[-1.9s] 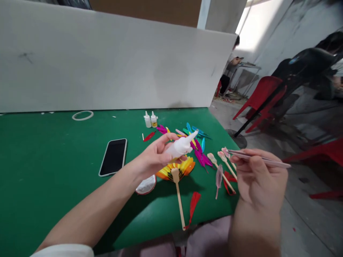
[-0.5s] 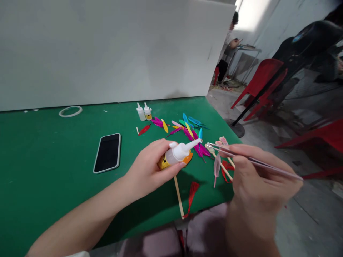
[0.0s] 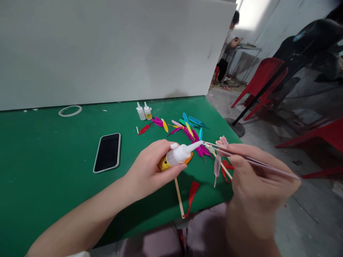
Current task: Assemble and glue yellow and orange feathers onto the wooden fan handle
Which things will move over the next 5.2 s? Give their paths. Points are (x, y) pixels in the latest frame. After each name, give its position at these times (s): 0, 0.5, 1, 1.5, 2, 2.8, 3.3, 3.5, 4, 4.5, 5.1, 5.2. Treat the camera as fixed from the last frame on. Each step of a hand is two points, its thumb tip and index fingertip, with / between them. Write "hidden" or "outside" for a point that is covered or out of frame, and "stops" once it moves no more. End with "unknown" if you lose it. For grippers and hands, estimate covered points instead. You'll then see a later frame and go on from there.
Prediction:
white glue bottle with long nozzle and yellow label: (176, 156) (176, 156) (176, 157) (175, 156) (176, 156) (170, 143) (136, 122) (137, 121) (157, 130) (162, 134) (164, 138) (164, 138)
pink metal tweezers: (252, 161) (250, 160) (251, 159) (249, 158) (252, 159) (259, 156) (246, 154) (218, 144) (194, 147) stops
left hand: (183, 165)/(179, 155) (184, 166)/(179, 157) (184, 166)/(179, 156) (184, 165)/(181, 155) (185, 165)/(182, 156) (179, 147)/(175, 145) (141, 117)/(146, 117) (144, 120)/(146, 117) (165, 136)/(160, 131) (168, 141)/(163, 136) (172, 146)/(166, 140) (172, 146)/(166, 140)
right hand: (229, 155)/(231, 150) (227, 153)/(229, 148) (229, 155)/(231, 147) (229, 152)/(230, 146) (231, 151)/(232, 146) (241, 148)/(240, 142) (228, 145)/(229, 142) (204, 144)/(203, 143) (188, 150)/(186, 152) stops

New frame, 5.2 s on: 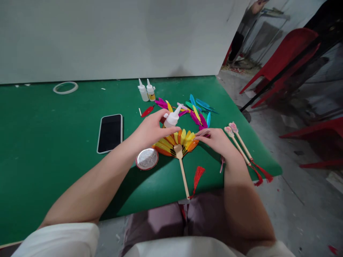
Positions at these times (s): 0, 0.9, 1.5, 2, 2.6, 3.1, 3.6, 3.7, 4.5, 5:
white glue bottle with long nozzle and yellow label: (171, 120) (133, 94) (132, 94) (136, 95) (136, 97) (162, 113) (185, 139) stops
pink metal tweezers: (202, 133) (176, 148) (161, 159) (158, 162) (157, 163) (213, 130) (250, 136) stops
left hand: (180, 128)/(173, 122) (145, 89)/(143, 91) (144, 92)/(142, 91) (149, 94)/(145, 94) (150, 96)/(145, 96) (176, 123)/(170, 117) (198, 156)/(191, 144) (198, 155)/(191, 144) (197, 156)/(190, 144) (194, 153)/(190, 141)
right hand: (196, 137)/(195, 138) (166, 151)/(164, 149) (154, 164)/(151, 163) (151, 165)/(148, 165) (151, 165)/(147, 166) (201, 131)/(200, 128) (230, 133)/(231, 128) (230, 134)/(230, 129) stops

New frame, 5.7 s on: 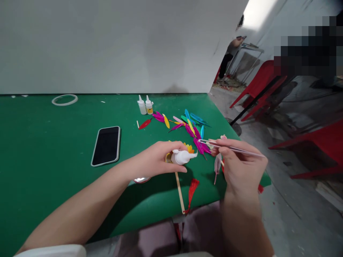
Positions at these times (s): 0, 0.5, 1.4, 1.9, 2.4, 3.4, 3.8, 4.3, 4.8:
white glue bottle with long nozzle and yellow label: (180, 157) (173, 151) (152, 119) (154, 121) (157, 123) (160, 125) (160, 125) stops
pink metal tweezers: (232, 148) (239, 150) (196, 144) (195, 144) (194, 144) (194, 144) (195, 143) (197, 140) (196, 140)
left hand: (188, 171)/(186, 159) (179, 161)/(176, 153) (164, 121)/(160, 117) (166, 124)/(162, 120) (168, 126)/(164, 122) (171, 130)/(166, 124) (171, 130)/(166, 125) (172, 130)/(167, 125) (173, 132)/(167, 127)
right hand: (219, 145)/(218, 142) (225, 145)/(227, 141) (191, 146)/(189, 148) (190, 147)/(188, 149) (190, 147)/(188, 148) (190, 147)/(188, 149) (190, 145)/(190, 147) (190, 140)/(192, 144) (189, 140)/(192, 146)

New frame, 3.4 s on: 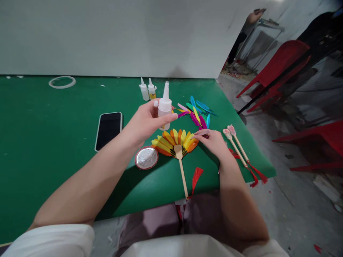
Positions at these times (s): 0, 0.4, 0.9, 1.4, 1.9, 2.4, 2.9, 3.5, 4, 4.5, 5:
white glue bottle with long nozzle and yellow label: (165, 110) (165, 110) (166, 111) (167, 113) (176, 127) (188, 130) (187, 130) (187, 130) (185, 129) (155, 129) (120, 144)
pink metal tweezers: (200, 133) (201, 132) (203, 129) (202, 130) (203, 129) (204, 129) (203, 130) (204, 129) (205, 129) (216, 125) (188, 133)
left hand: (178, 115)/(172, 110) (178, 116)/(172, 110) (179, 116)/(173, 111) (180, 118)/(173, 113) (184, 136)/(184, 131) (188, 139)/(192, 133) (189, 139)/(191, 134) (188, 139)/(190, 133) (187, 139)/(189, 133) (167, 142)/(166, 132) (130, 156)/(130, 145)
right hand: (196, 136)/(194, 138) (196, 134)/(195, 136) (196, 128)/(197, 133) (194, 129)/(197, 136) (195, 129)/(198, 136) (195, 128)/(198, 137) (194, 128)/(198, 138) (196, 127)/(199, 136) (199, 125)/(200, 133) (213, 119)/(211, 127) (182, 130)/(178, 134)

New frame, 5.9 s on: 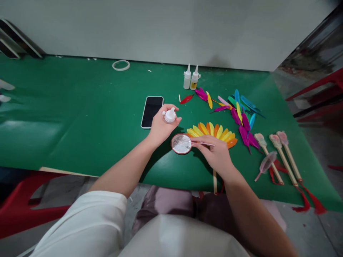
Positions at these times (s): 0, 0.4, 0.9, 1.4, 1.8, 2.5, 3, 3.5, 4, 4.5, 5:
white glue bottle with long nozzle and yellow label: (170, 116) (170, 116) (171, 117) (173, 118) (174, 118) (180, 126) (182, 130) (183, 132) (182, 132) (182, 136) (182, 137)
pink metal tweezers: (200, 143) (194, 146) (190, 149) (190, 148) (190, 148) (225, 138) (224, 138) (225, 138) (225, 138) (229, 136) (224, 142)
left hand: (181, 120)/(178, 111) (182, 118)/(177, 110) (182, 119)/(177, 111) (184, 121)/(180, 112) (184, 121)/(180, 113) (186, 127)/(186, 120) (186, 131)/(189, 123) (186, 132)/(190, 125) (189, 131)/(190, 125) stops
right hand: (194, 144)/(189, 141) (187, 147)/(182, 145) (183, 149)/(180, 149) (183, 150)/(179, 149) (183, 150)/(179, 150) (216, 138)/(215, 135) (215, 138)/(215, 135) (216, 138)/(215, 134) (216, 138)/(216, 135) (219, 136)/(219, 133) (215, 142)/(214, 139)

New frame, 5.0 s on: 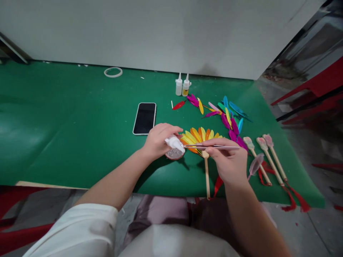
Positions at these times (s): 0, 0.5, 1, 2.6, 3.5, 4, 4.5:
white glue bottle with long nozzle and yellow label: (174, 143) (173, 143) (174, 145) (152, 123) (159, 125) stops
pink metal tweezers: (212, 147) (212, 148) (212, 150) (254, 134) (230, 137) stops
left hand: (181, 137)/(181, 132) (180, 136)/(181, 131) (181, 137)/(182, 132) (172, 123)/(164, 114) (176, 127)/(169, 117) (176, 128)/(171, 118) (177, 129)/(172, 119)
right hand: (205, 148)/(204, 145) (203, 149)/(203, 146) (204, 151)/(204, 147) (246, 133)/(242, 132) (225, 137)/(221, 139) stops

